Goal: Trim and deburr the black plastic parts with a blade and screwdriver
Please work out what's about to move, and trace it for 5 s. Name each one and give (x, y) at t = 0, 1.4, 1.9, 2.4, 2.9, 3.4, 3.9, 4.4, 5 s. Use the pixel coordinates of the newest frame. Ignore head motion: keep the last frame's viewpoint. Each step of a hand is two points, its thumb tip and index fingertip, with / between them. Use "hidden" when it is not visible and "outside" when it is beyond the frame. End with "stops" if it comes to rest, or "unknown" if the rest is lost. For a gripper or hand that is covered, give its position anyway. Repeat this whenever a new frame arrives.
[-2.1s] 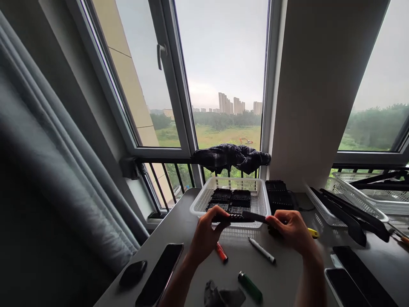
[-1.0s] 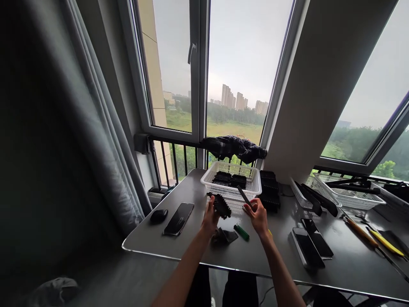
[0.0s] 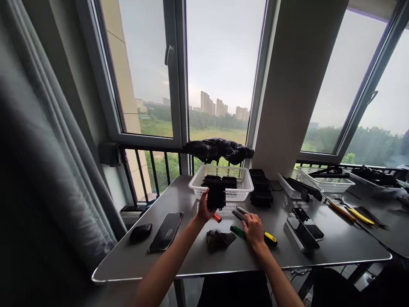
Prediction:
black plastic part: (216, 195) (220, 204) (220, 206) (223, 211) (214, 204) (216, 208) (221, 209) (218, 210) (226, 215)
grey cloth: (220, 240) (222, 231) (239, 212) (232, 201) (229, 213) (232, 210) (233, 202) (223, 202) (233, 201)
left hand: (211, 190)/(217, 191) (213, 198)/(219, 203) (213, 198)/(224, 199) (216, 202)/(227, 200) (205, 197)/(215, 197) (210, 199)/(219, 199) (213, 198)/(225, 199) (213, 198)/(224, 199) (221, 202)/(232, 204)
right hand: (243, 223)/(241, 218) (224, 235)/(220, 228) (239, 210)/(239, 208) (234, 207)/(230, 198) (233, 214)/(226, 212) (237, 211)/(233, 203) (235, 205)/(233, 196) (228, 208)/(222, 198) (238, 207)/(234, 195)

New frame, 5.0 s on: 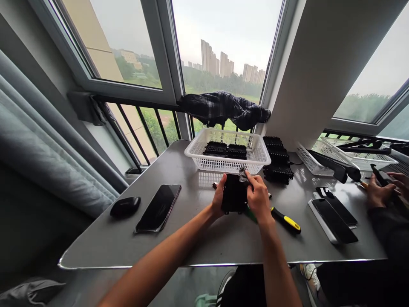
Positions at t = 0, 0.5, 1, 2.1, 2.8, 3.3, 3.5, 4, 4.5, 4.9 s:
black plastic part: (234, 194) (232, 194) (226, 189) (229, 189) (227, 187) (235, 197) (233, 197) (227, 187) (233, 196) (233, 191)
grey cloth: (243, 177) (242, 180) (235, 185) (232, 192) (237, 202) (241, 183) (238, 186) (231, 200) (240, 184) (227, 193)
left hand: (227, 177)/(243, 180) (224, 175)/(242, 178) (217, 173)/(235, 175) (219, 171)/(235, 176) (215, 170)/(234, 172) (231, 177)/(246, 187) (230, 177)/(246, 182) (218, 170)/(233, 170) (229, 177)/(245, 184) (224, 174)/(241, 173)
right hand: (251, 185)/(246, 169) (246, 189)/(242, 173) (241, 197)/(236, 182) (236, 202)/(232, 191) (242, 198)/(233, 202) (247, 192)/(242, 178) (243, 195)/(240, 183) (236, 202)/(229, 196) (247, 194)/(241, 179) (234, 203)/(225, 192)

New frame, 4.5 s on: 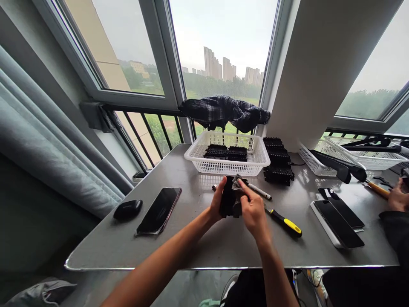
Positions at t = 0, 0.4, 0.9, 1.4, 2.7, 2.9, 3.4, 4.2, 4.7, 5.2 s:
black plastic part: (230, 197) (230, 192) (226, 190) (226, 188) (226, 191) (233, 193) (228, 190) (235, 195) (233, 195) (235, 199)
grey cloth: (236, 185) (224, 195) (242, 198) (223, 200) (236, 187) (227, 188) (233, 189) (252, 188) (252, 188) (255, 191)
left hand: (226, 178)/(242, 185) (220, 175)/(238, 174) (216, 173)/(233, 171) (214, 172)/(232, 170) (218, 172)/(232, 169) (224, 176)/(239, 174) (216, 172)/(230, 171) (238, 185)/(237, 181) (237, 183)/(234, 181) (241, 187)/(234, 185)
right hand: (243, 195)/(237, 180) (231, 205)/(222, 194) (246, 194)/(235, 187) (226, 203)/(216, 189) (244, 199)/(235, 181) (235, 200)/(228, 181) (242, 200)/(231, 187) (252, 186)/(251, 187) (249, 186)/(249, 190) (249, 186)/(254, 191)

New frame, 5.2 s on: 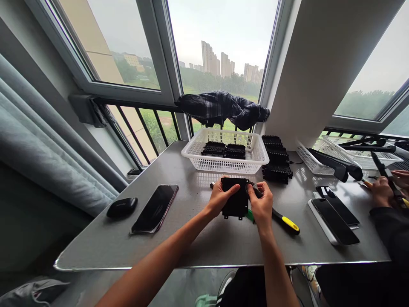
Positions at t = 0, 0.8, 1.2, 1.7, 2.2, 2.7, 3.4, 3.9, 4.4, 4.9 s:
black plastic part: (235, 198) (219, 183) (236, 199) (234, 198) (225, 188) (228, 190) (231, 201) (230, 194) (233, 197) (233, 178)
grey cloth: (255, 189) (248, 192) (257, 187) (247, 190) (247, 195) (230, 195) (233, 186) (237, 187) (228, 198) (247, 188)
left hand: (241, 186)/(233, 184) (221, 170)/(220, 171) (239, 184)/(235, 184) (236, 182)/(233, 184) (226, 174)/(226, 172) (225, 174)/(226, 177) (229, 177)/(233, 183) (219, 171)/(235, 176) (227, 175)/(235, 187) (228, 178)/(227, 174)
right hand: (249, 184)/(253, 190) (244, 191)/(246, 194) (256, 188)/(255, 177) (250, 195)/(243, 178) (249, 199)/(240, 190) (237, 201)/(224, 192) (240, 194)/(230, 180) (245, 197)/(234, 186) (237, 204)/(223, 199) (253, 193)/(250, 187)

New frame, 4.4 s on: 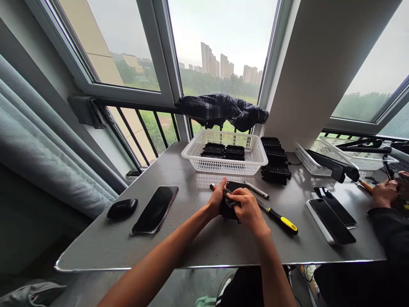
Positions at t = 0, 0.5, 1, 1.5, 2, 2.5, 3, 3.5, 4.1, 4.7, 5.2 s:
black plastic part: (233, 198) (232, 179) (243, 196) (241, 200) (241, 194) (240, 194) (233, 186) (239, 197) (228, 182) (229, 187) (242, 175)
grey cloth: (228, 199) (247, 189) (261, 187) (267, 184) (263, 189) (262, 190) (253, 196) (264, 188) (236, 206) (230, 219) (230, 219)
left hand: (227, 176)/(235, 188) (228, 179)/(227, 175) (240, 201)/(244, 191) (243, 202)/(246, 195) (244, 194)/(243, 187) (244, 195)/(241, 185) (237, 186)/(236, 182) (243, 198)/(243, 190) (220, 183)/(220, 189) (224, 185)/(223, 190) (235, 183)/(235, 177)
right hand: (236, 205)/(223, 200) (252, 193)/(250, 187) (263, 190)/(260, 179) (264, 183)/(264, 180) (256, 183)/(258, 192) (253, 186)/(259, 195) (244, 196)/(253, 201) (259, 183)/(262, 191) (234, 197)/(232, 202) (242, 193)/(237, 190) (249, 186)/(250, 182)

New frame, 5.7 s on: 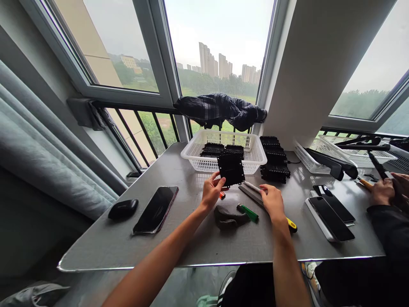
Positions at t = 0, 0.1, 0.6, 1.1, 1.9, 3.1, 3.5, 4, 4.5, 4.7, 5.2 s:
black plastic part: (231, 170) (231, 170) (231, 170) (235, 172) (242, 176) (244, 179) stops
white marker pen: (254, 187) (255, 188) (263, 175) (263, 179) (259, 188) (274, 183) (260, 184) (259, 184) (265, 182) (266, 186) (262, 188)
left hand: (228, 177)/(225, 172) (228, 178)/(225, 172) (227, 178)/(226, 172) (230, 180)/(229, 173) (237, 184)/(235, 175) (238, 187)/(235, 178) stops
right hand: (261, 190)/(258, 187) (258, 190)/(256, 186) (264, 180)/(261, 176) (261, 181)/(267, 175) (252, 184)/(257, 180) (267, 181)/(262, 187) (251, 184)/(251, 192) (250, 185)/(250, 194) (254, 184)/(252, 191) (254, 186)/(254, 187) (252, 188)/(251, 189)

